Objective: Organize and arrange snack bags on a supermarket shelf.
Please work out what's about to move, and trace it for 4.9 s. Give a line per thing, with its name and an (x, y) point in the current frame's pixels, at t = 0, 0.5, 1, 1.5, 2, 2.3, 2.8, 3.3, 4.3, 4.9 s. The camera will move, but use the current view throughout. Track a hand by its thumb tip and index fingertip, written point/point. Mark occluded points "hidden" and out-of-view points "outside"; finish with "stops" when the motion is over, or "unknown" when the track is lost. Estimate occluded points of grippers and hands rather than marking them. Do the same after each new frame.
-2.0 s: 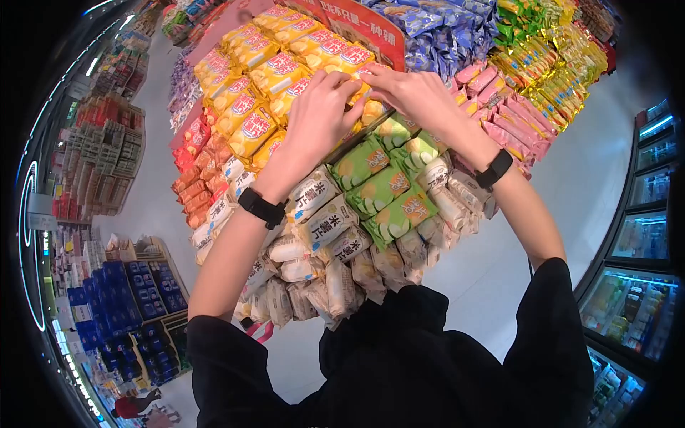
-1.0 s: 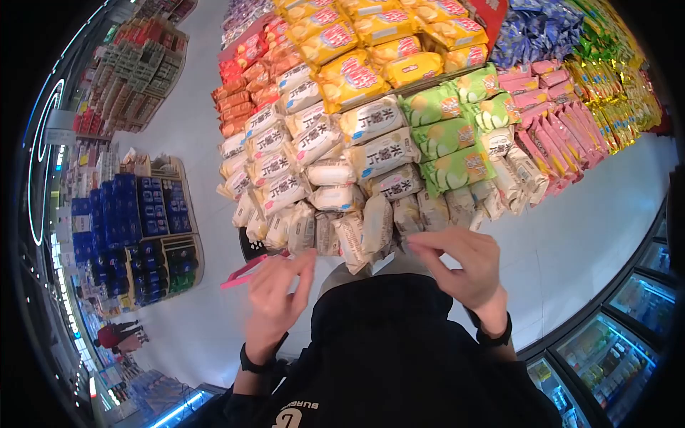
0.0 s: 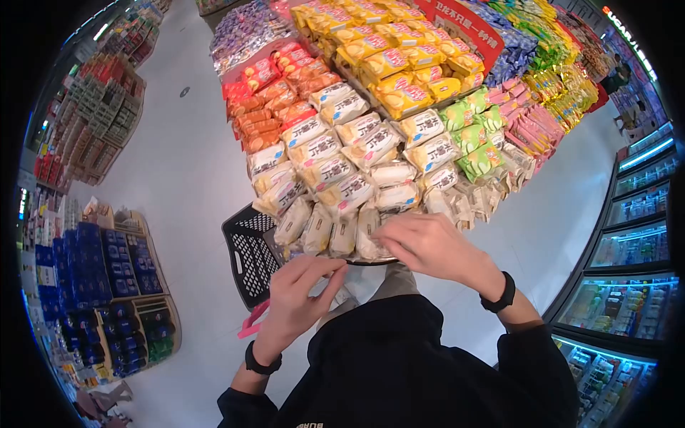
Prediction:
yellow chip bag: (464, 64) (464, 64) (464, 64) (465, 73) (469, 73) (472, 72) (477, 72) (484, 83) (482, 72) (482, 76)
left hand: (341, 270)/(339, 265) (459, 96)/(456, 105) (466, 65)/(461, 75) (463, 73)/(465, 77) (460, 67)/(464, 76) (460, 62)/(463, 72) (466, 66)/(464, 75) (470, 64)/(472, 81) (463, 69)/(469, 91) (466, 75)/(465, 90)
right hand: (390, 243)/(386, 236) (497, 117)/(496, 114) (502, 93)/(498, 93) (496, 70)/(486, 80) (497, 69)/(494, 79) (498, 76)/(494, 85) (503, 67)/(500, 76) (506, 68)/(500, 73) (508, 72)/(497, 74) (503, 77)/(495, 82)

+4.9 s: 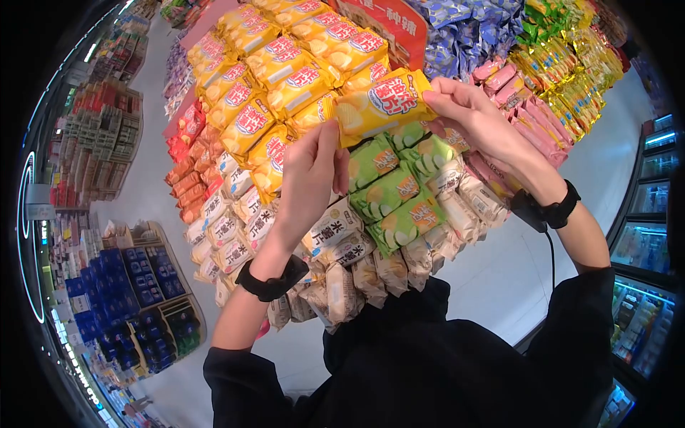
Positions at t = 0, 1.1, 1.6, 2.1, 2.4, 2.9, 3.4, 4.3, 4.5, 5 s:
yellow chip bag: (382, 105) (384, 73) (368, 75) (369, 73) (369, 76) (368, 77) (364, 83) stops
left hand: (334, 126)/(347, 145) (391, 83)/(377, 58) (371, 98)/(364, 65) (374, 92)/(364, 60) (374, 92)/(365, 62) (373, 94)/(361, 62) (373, 119)/(352, 75) (239, 334)/(240, 336) (241, 331)/(243, 335) (243, 330)/(244, 329)
right hand: (424, 98)/(413, 107) (429, 94)/(415, 66) (409, 81)/(388, 56) (399, 86)/(381, 61) (397, 89)/(383, 64) (400, 95)/(376, 61) (402, 114)/(376, 67) (275, 363)/(260, 358) (273, 361)/(258, 355) (262, 342)/(245, 334)

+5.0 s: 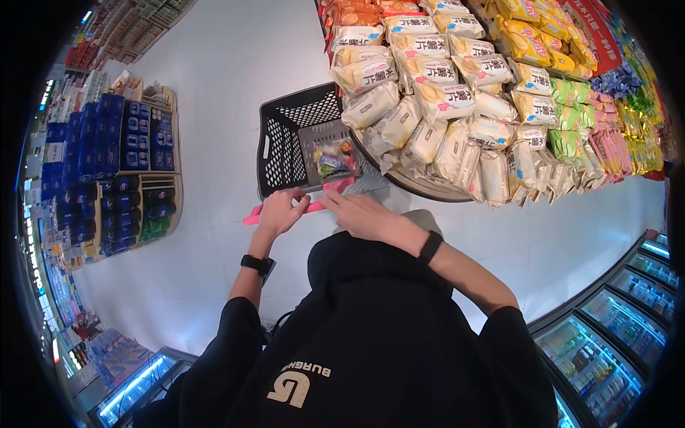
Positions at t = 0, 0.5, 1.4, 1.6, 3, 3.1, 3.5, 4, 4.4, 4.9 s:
black shopping basket with pink handle: (310, 144) (307, 157) (308, 192) (299, 186) (308, 170) stops
orange snack bag: (347, 148) (347, 148) (347, 148) (347, 148) (347, 148) (347, 148) (343, 172) (340, 175) (321, 173) (300, 179)
clear plastic bag of assorted snacks: (333, 159) (333, 159) (333, 159) (333, 159) (331, 175) stops
left hand: (307, 197)/(302, 200) (310, 210)/(301, 210) (288, 252)/(285, 255) (276, 243)/(277, 244) (341, 188)/(342, 189) (345, 190)/(347, 185) (343, 189)/(340, 187) (345, 190)/(343, 189) (334, 194)/(330, 179) (307, 202)/(308, 192)
right hand: (340, 218)/(323, 198) (322, 225)/(325, 212) (331, 269)/(332, 256) (332, 255)/(332, 243) (353, 183)/(358, 185) (353, 182)/(357, 181) (350, 183)/(358, 175) (349, 181)/(353, 183) (337, 180)/(338, 184) (319, 181)/(325, 189)

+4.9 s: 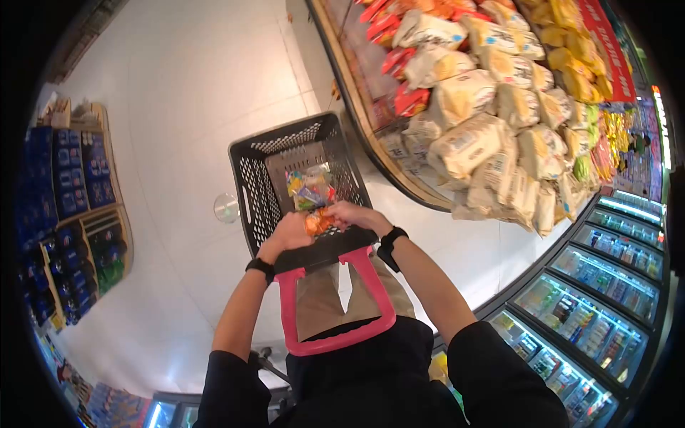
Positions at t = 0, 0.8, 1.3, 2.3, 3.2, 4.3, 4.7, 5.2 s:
orange snack bag: (319, 221) (413, 307) (594, 321) (640, 256) (638, 275) (633, 259) (629, 253) (632, 254)
left hand: (312, 238)/(308, 223) (386, 290)/(374, 260) (535, 312)/(524, 267) (584, 257)/(591, 220) (586, 272)/(595, 239) (593, 255)/(585, 231) (590, 236)/(585, 222) (581, 230)/(595, 230)
right hand: (323, 210)/(333, 219) (378, 258)/(380, 237) (552, 278)/(548, 230) (603, 255)/(617, 209) (599, 268)/(608, 222) (600, 248)/(603, 203) (612, 213)/(602, 209) (617, 203)/(606, 215)

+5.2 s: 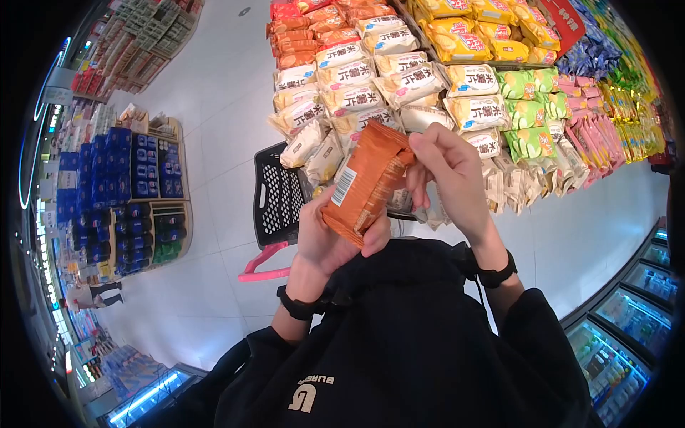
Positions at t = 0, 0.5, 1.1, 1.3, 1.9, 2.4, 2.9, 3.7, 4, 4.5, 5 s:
black shopping basket with pink handle: (291, 196) (291, 196) (291, 196) (291, 196) (291, 196) (282, 178) (267, 161) (258, 128) (260, 120) (249, 111) (249, 111)
orange snack bag: (367, 183) (374, 181) (374, 187) (362, 195) (316, 163) (279, 133) (236, 153) (274, 135) (288, 110) (265, 86) (241, 62)
left hand: (331, 177)/(391, 182) (341, 177)/(367, 170) (370, 212)/(346, 170) (354, 220)/(336, 178) (271, 218)/(253, 184) (265, 263)/(273, 251) (244, 233)/(247, 218) (232, 169)/(235, 157) (230, 158)/(231, 151) (261, 98)/(279, 69) (239, 80)/(241, 54)
right hand: (416, 138)/(414, 162) (415, 150)/(402, 148) (373, 214)/(381, 136) (370, 222)/(369, 161) (337, 183)/(324, 139) (286, 155)/(289, 111) (245, 171)/(239, 133) (280, 157)/(285, 118) (297, 135)/(299, 91) (269, 109)/(263, 67) (245, 78)/(249, 47)

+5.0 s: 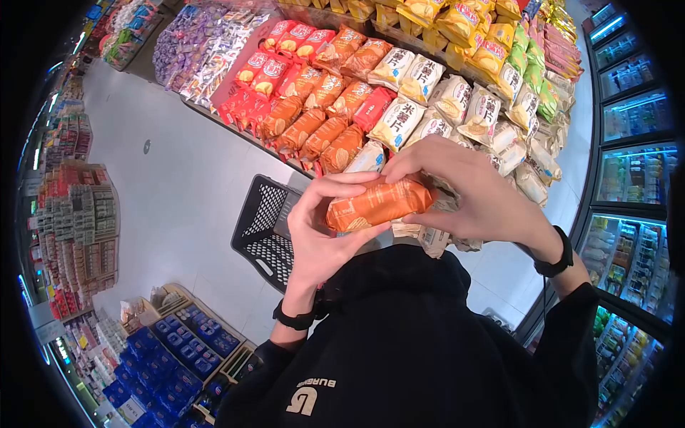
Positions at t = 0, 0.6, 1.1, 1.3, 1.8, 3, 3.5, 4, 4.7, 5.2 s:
orange snack bag: (380, 203) (374, 195) (406, 180) (410, 183) (401, 195) (395, 204) (361, 197) (295, 65) (313, 44) (311, 43)
left hand: (387, 225)/(365, 191) (388, 217)/(361, 181) (385, 193)/(370, 164) (400, 202)/(385, 170) (389, 205)/(386, 187) (389, 216)/(379, 189) (367, 211)/(343, 181) (302, 83)/(280, 55) (316, 55)/(301, 39) (313, 47)/(303, 31)
right hand: (413, 219)/(398, 179) (391, 206)/(387, 152) (422, 197)/(413, 154) (427, 171)/(419, 153) (408, 160)/(416, 168) (429, 196)/(402, 174) (394, 194)/(364, 168) (320, 52)/(292, 43) (327, 33)/(306, 28) (325, 31)/(306, 27)

